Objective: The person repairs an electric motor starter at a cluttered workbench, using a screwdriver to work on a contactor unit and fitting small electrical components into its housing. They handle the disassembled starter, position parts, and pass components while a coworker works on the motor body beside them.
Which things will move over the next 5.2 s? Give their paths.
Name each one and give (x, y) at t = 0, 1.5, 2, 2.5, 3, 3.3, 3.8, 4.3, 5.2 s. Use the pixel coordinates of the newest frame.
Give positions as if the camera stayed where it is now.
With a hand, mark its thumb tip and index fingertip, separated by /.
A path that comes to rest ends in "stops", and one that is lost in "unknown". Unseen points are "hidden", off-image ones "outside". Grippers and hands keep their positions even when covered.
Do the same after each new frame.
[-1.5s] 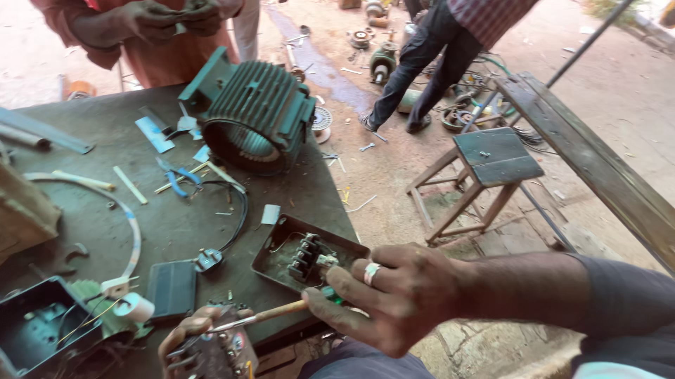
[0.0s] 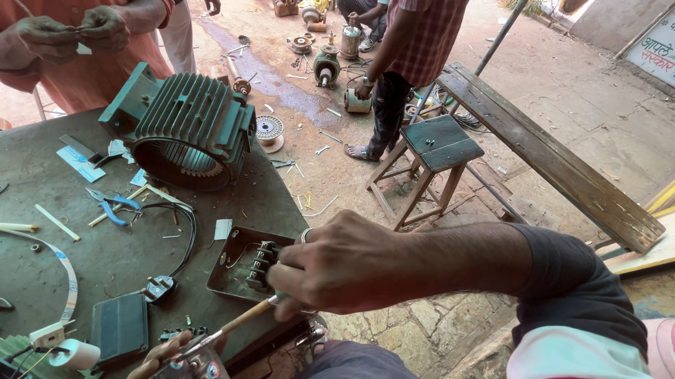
green-handled screwdriver: (245, 318) (262, 367) outside outside outside outside outside outside outside
contactor unit with yellow wire: (195, 364) outside outside outside outside outside outside outside outside
grey contactor cover plate: (212, 367) hidden outside outside outside outside outside outside outside
left hand: outside/(152, 349) outside outside outside outside outside outside outside outside
right hand: (289, 322)/(315, 287) (301, 372)/(296, 339) outside/(304, 369) outside outside outside outside/(335, 364) outside/(289, 371) outside/(293, 372)

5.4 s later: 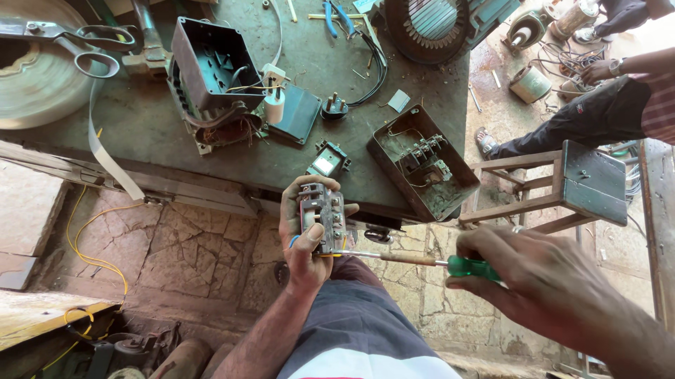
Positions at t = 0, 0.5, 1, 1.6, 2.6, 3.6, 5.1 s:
green-handled screwdriver: (415, 259) (392, 206) (366, 148) stops
contactor unit with yellow wire: (322, 219) (308, 209) (321, 209) (340, 214) (349, 237) (365, 236) (450, 159)
narrow black contactor cover: (327, 219) (310, 210) (323, 211) (341, 215) (345, 238) (361, 238) (454, 140)
grey contactor cover plate: (337, 217) (324, 208) (338, 209) (357, 212) (364, 248) (375, 241) (461, 159)
left hand: (318, 225)/(315, 176) (296, 216)/(296, 167) (312, 214)/(311, 168) (329, 219)/(333, 173) (334, 238)/(350, 189) (354, 236)/(357, 181) (450, 156)/(433, 122)
right hand: (462, 285)/(473, 254) (404, 232)/(409, 227) (373, 223)/(373, 207) (346, 257)/(350, 243) (370, 219)/(371, 209) (360, 280)/(381, 199) (456, 150)/(457, 132)

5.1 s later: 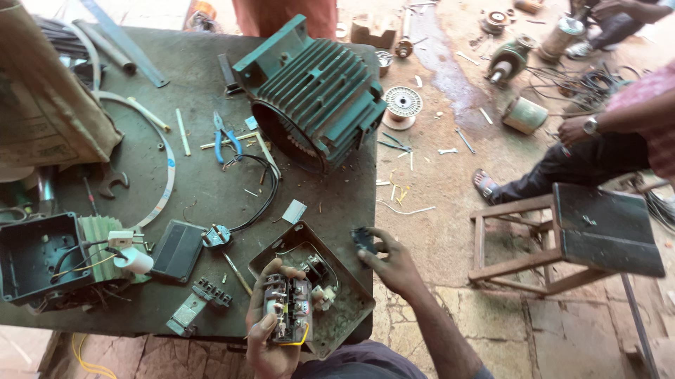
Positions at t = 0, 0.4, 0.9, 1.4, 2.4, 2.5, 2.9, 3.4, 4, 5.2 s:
contactor unit with yellow wire: (287, 310) (284, 304) (266, 322) (248, 333) (261, 314) (262, 315) (250, 322) (229, 343) (230, 346) (253, 321)
narrow black contactor cover: (365, 240) (342, 243) (342, 241) (342, 241) (342, 241) (342, 241) (342, 241) (342, 241) (342, 241) hidden
grey contactor cover plate: (302, 305) (298, 302) (283, 319) (270, 329) (277, 317) (279, 318) (267, 324) (303, 327) (390, 248) (345, 238)
left hand: (269, 317)/(278, 261) (265, 309)/(273, 258) (242, 327)/(263, 267) (214, 342)/(240, 280) (245, 276)/(258, 257) (244, 275)/(255, 264) (223, 281)/(245, 263) (193, 351)/(224, 286) (190, 353)/(229, 290) (232, 300)/(249, 273)
right hand: (362, 255)/(366, 231) (350, 253)/(355, 229) (390, 273)/(383, 266) (289, 344)/(287, 334) (305, 338)/(304, 336) (330, 332)/(328, 338) outside/(292, 301) (295, 375)/(310, 295) (374, 277)/(409, 234) (427, 272)/(416, 261)

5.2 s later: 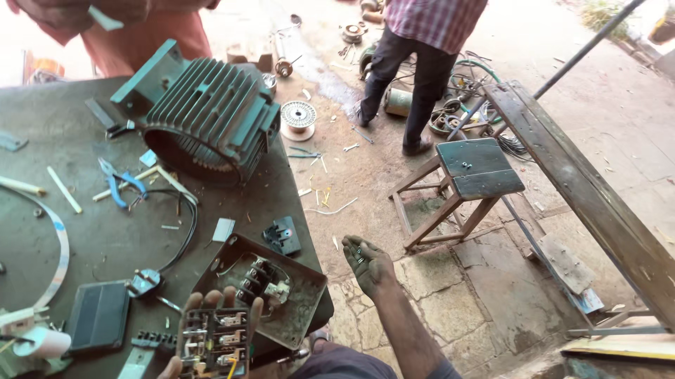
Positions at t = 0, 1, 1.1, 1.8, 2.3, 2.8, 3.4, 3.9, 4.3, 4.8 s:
small metal contact pieces: (360, 255) (313, 282) (310, 284) (308, 288) (284, 317) (262, 351) (249, 347) (239, 345) hidden hidden
left hand: (184, 332)/(194, 298) (173, 341)/(191, 299) (180, 328)/(193, 296) (171, 355)/(197, 295) (164, 362)/(192, 297) (173, 366)/(202, 299) (176, 370)/(203, 303) (180, 363)/(207, 300) (185, 362)/(211, 298) (186, 359)/(209, 302)
right hand: (363, 239)/(350, 234) (322, 278)/(300, 263) (320, 278)/(303, 267) (313, 279)/(305, 278) (292, 314)/(281, 310) (263, 337)/(267, 334) (249, 346)/(250, 338) (250, 354)/(243, 342) (249, 348)/(251, 335) (254, 337)/(262, 326)

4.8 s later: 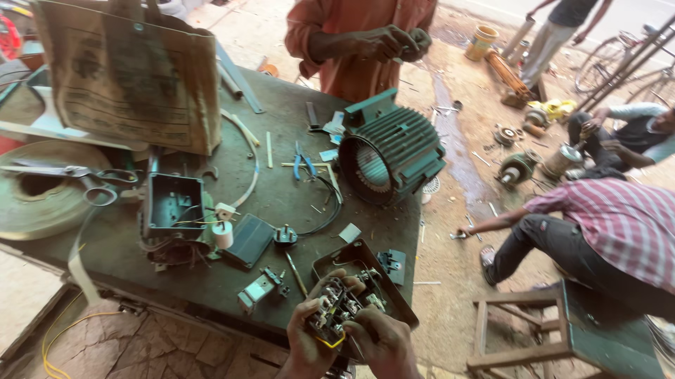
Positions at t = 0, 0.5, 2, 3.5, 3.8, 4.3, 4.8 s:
contactor unit with yellow wire: (333, 312) (333, 312) (328, 313) (334, 321) (334, 322) (340, 319) (361, 305)
left hand: (313, 301)/(341, 273) (313, 299)/(339, 272) (311, 302)/(335, 271) (317, 309)/(340, 278) (316, 309)/(339, 278) (323, 308)/(344, 277) (346, 296)/(362, 267)
right hand: (347, 326)/(356, 321) (356, 325)/(357, 315) (352, 315)/(357, 304) (353, 324)/(356, 316) (353, 329)/(358, 321) (357, 329)/(360, 313) (371, 313)/(375, 302)

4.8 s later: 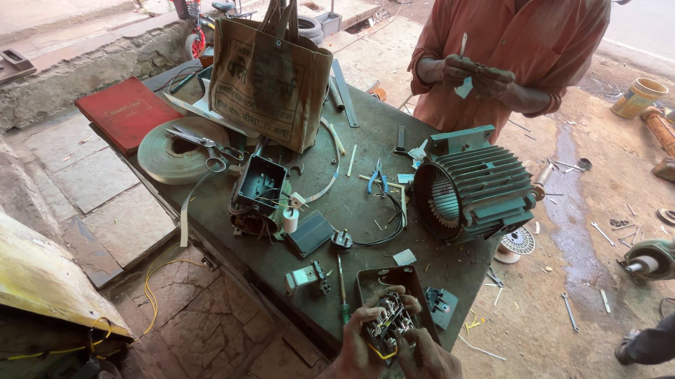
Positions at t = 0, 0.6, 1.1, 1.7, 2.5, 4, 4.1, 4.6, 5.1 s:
contactor unit with yellow wire: (387, 324) (396, 321) (367, 307) (352, 304) (350, 311) (349, 293) (344, 291) (341, 285) (339, 285)
left hand: (374, 309)/(401, 289) (385, 307)/(407, 285) (355, 291)/(383, 274) (340, 285)/(377, 276) (339, 293)/(371, 281) (331, 279)/(359, 266) (334, 276)/(363, 262) (330, 267)/(361, 256) (325, 272)/(366, 262)
right hand: (401, 342)/(408, 333) (407, 342)/(411, 330) (386, 332)/(394, 326) (366, 335)/(374, 326) (357, 328)/(363, 324) (423, 325)/(414, 324) (428, 327)/(420, 319) (415, 321)/(414, 310) (374, 299)/(378, 291)

